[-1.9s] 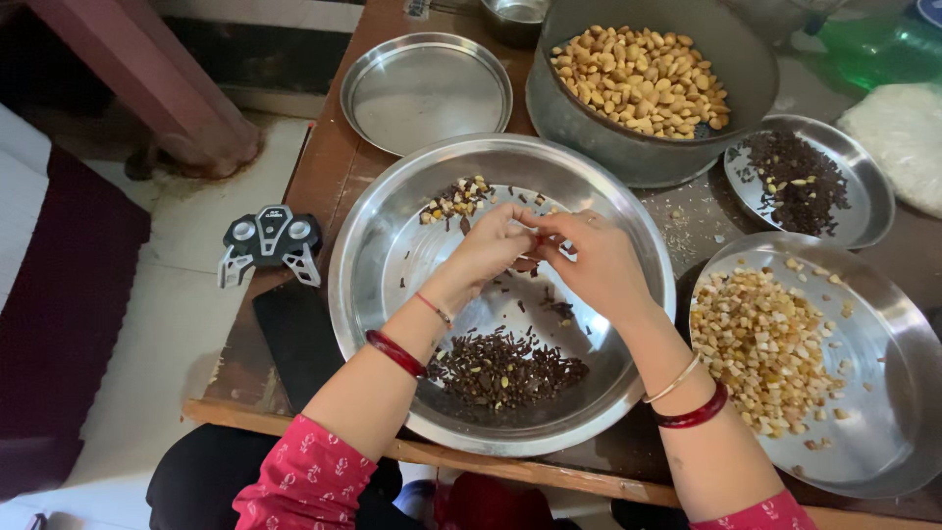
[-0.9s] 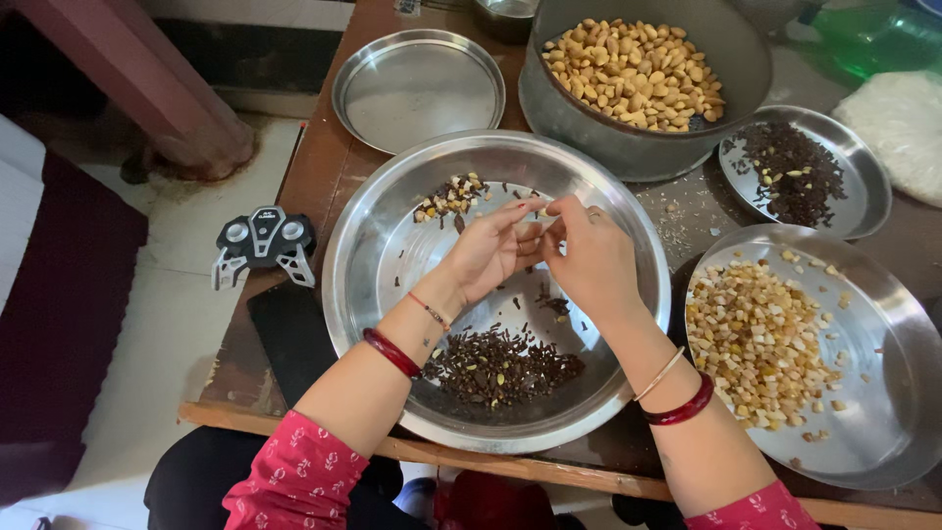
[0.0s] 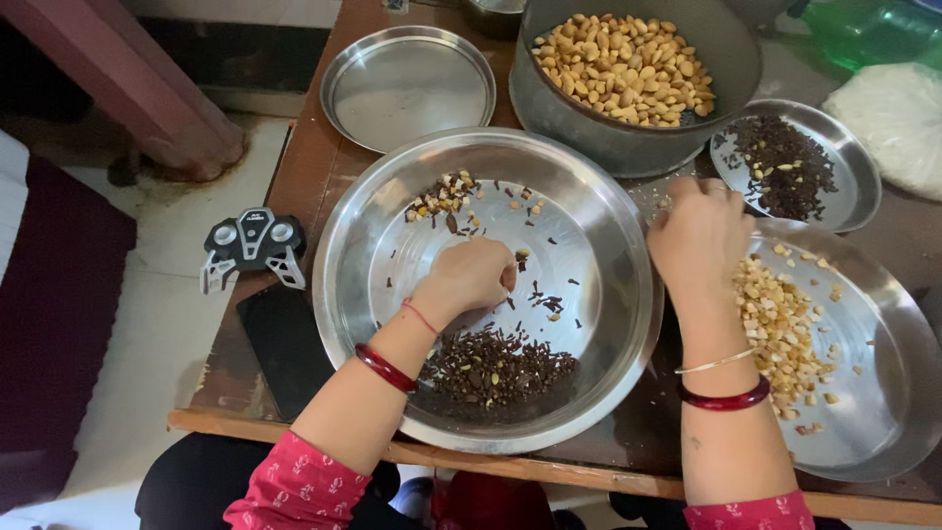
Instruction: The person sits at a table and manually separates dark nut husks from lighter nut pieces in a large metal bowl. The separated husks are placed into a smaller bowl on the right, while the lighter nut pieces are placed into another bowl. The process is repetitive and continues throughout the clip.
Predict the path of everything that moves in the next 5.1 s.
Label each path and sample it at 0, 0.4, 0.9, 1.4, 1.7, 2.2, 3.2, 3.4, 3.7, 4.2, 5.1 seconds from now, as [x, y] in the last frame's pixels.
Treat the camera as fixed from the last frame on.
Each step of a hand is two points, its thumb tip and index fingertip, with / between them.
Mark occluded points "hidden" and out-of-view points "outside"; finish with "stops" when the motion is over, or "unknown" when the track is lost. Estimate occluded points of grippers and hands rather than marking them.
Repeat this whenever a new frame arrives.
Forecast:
left hand: [494, 293]/[502, 291] [496, 289]/[493, 285] [488, 263]/[491, 260] [484, 254]/[489, 251] [481, 253]/[487, 252] [493, 255]/[497, 247] [483, 245]/[482, 241] [475, 284]/[476, 277] [467, 281]/[469, 275] [476, 272]/[484, 272] [487, 270]/[493, 270]
right hand: [671, 216]/[675, 190] [518, 296]/[528, 282] [504, 306]/[507, 296] [504, 310]/[515, 304] [509, 329]/[517, 320] [524, 270]/[529, 262] [645, 213]/[644, 202] [700, 230]/[692, 217] [679, 215]/[687, 207] [525, 285]/[492, 258] [525, 281]/[526, 272]

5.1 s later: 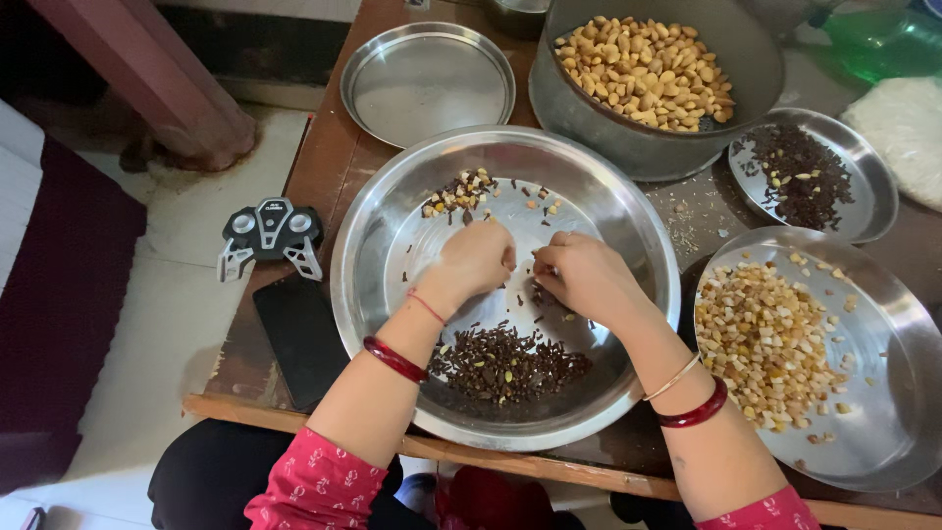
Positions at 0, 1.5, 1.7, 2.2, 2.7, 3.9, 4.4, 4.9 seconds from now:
left hand: [501, 269]/[506, 269] [510, 276]/[514, 269] [508, 281]/[514, 277] [507, 268]/[511, 268] [502, 266]/[509, 266] [516, 250]/[513, 253] [535, 248]/[531, 246] [543, 239]/[537, 234]
right hand: [541, 280]/[542, 271] [555, 284]/[548, 277] [549, 296]/[540, 289] [546, 293]/[545, 288] [546, 297]/[543, 290] [547, 279]/[549, 272] [555, 250]/[555, 257] [566, 243]/[555, 239]

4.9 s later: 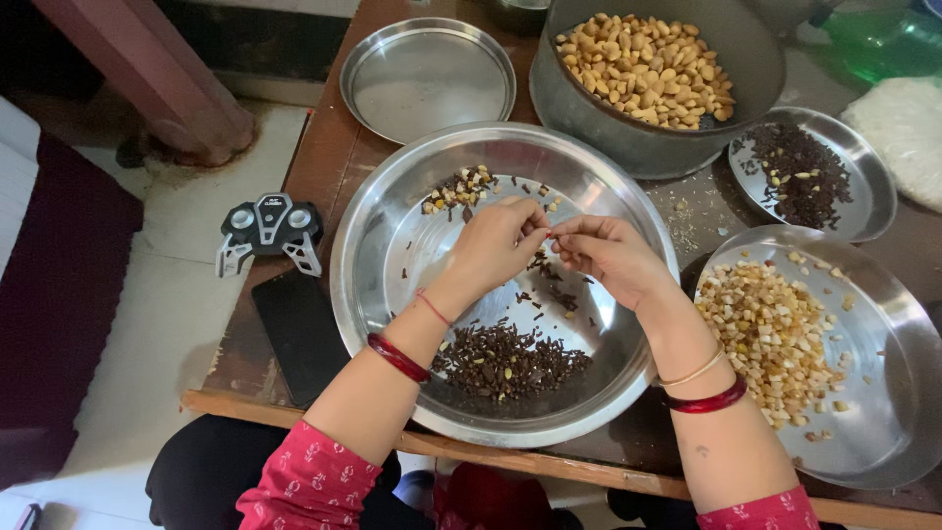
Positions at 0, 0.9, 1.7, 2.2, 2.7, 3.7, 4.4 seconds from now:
left hand: [545, 234]/[539, 230] [543, 235]/[538, 230] [555, 237]/[555, 232] [527, 245]/[531, 230] [519, 247]/[525, 248] [519, 249]/[514, 248] [519, 236]/[514, 232]
right hand: [567, 238]/[556, 235] [560, 244]/[553, 239] [569, 238]/[555, 231] [720, 218]/[713, 203] [557, 269]/[553, 261] stops

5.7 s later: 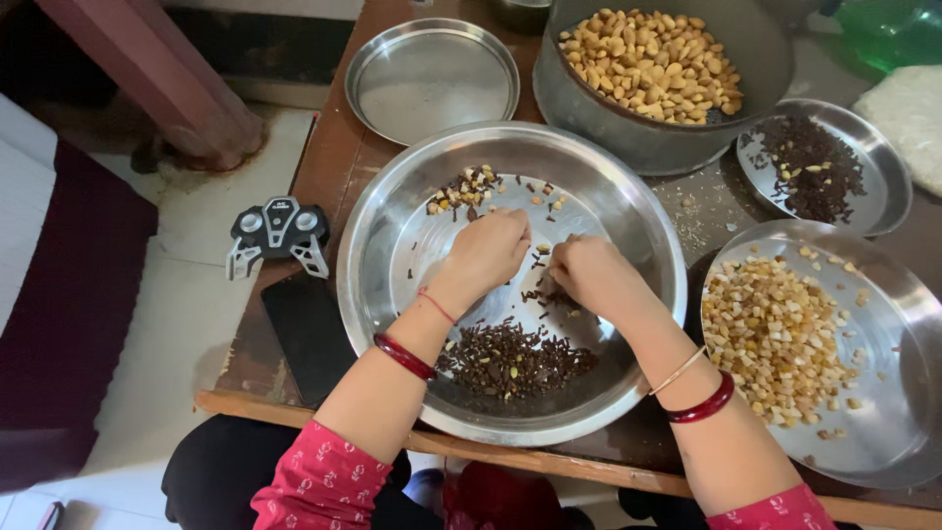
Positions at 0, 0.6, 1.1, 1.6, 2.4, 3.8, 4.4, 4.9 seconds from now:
left hand: [522, 237]/[520, 237] [522, 238]/[518, 238] [556, 254]/[553, 245] [553, 235]/[555, 226] [539, 227]/[551, 215] [487, 245]/[495, 237] [458, 231]/[467, 222] [438, 246]/[443, 238]
right hand: [559, 270]/[561, 267] [565, 268]/[563, 258] [564, 246]/[554, 247] [587, 231]/[570, 229] [549, 249]/[553, 234] [528, 256]/[527, 242] [518, 254]/[523, 254] [503, 256]/[507, 257]

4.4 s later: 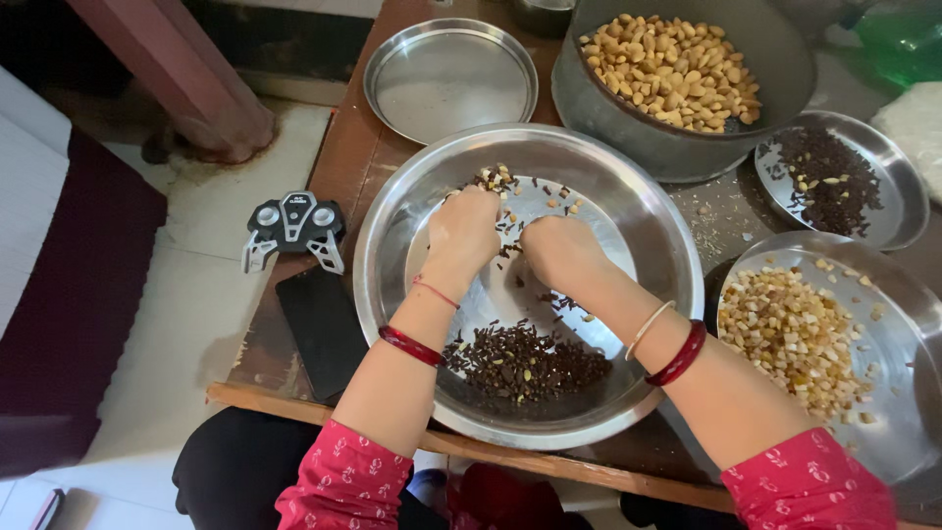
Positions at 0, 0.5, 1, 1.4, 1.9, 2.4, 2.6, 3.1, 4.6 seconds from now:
left hand: [481, 230]/[491, 222] [461, 244]/[465, 237] [458, 255]/[465, 247] [466, 244]/[470, 243] [474, 249]/[471, 248] [568, 251]/[553, 244] [564, 255]/[553, 247] [562, 286]/[561, 282] [572, 259]/[564, 248]
right hand: [540, 256]/[545, 256] [526, 257]/[530, 258] [565, 224]/[562, 224] [721, 225]/[734, 217] [731, 200]/[751, 186] [588, 253]/[586, 241] [585, 258]/[582, 248] [731, 222]/[739, 208] [594, 257]/[601, 250]

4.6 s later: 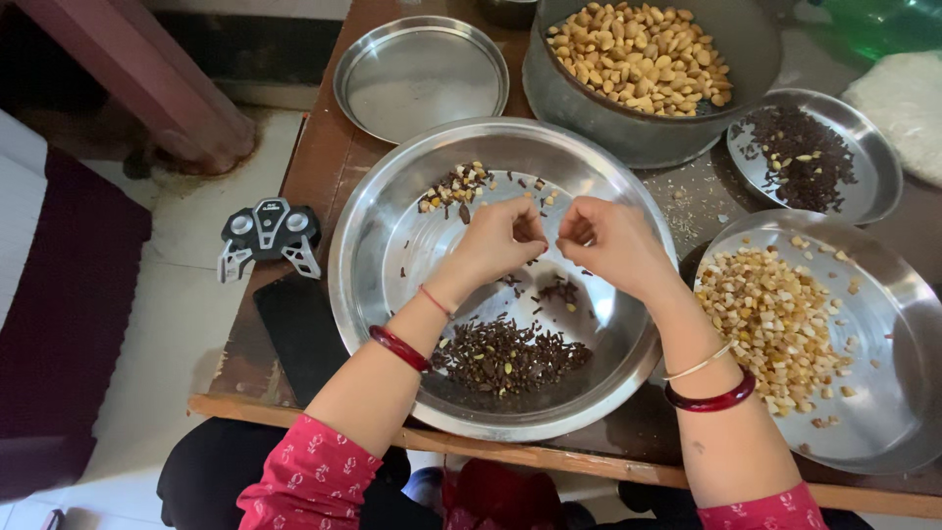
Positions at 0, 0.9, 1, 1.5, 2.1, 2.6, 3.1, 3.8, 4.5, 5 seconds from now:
small bunch of dark husks: [558, 291] [558, 291] [558, 291] [542, 318] hidden hidden hidden hidden hidden hidden
left hand: [543, 248]/[534, 238] [496, 215]/[495, 209] [477, 223]/[485, 218] [498, 280]/[511, 272] [489, 238]/[494, 235] [490, 237]/[494, 239] [500, 215]/[503, 205] [497, 187]/[492, 180] [495, 190]/[498, 179] [509, 214]/[508, 197]
right hand: [560, 245]/[568, 238] [704, 195]/[715, 188] [710, 208]/[725, 187] [566, 316]/[546, 305] [566, 267]/[541, 259] [549, 288]/[545, 280] [547, 304]/[553, 298] [556, 246]/[559, 241] [551, 237]/[554, 234] [539, 234]/[545, 226]

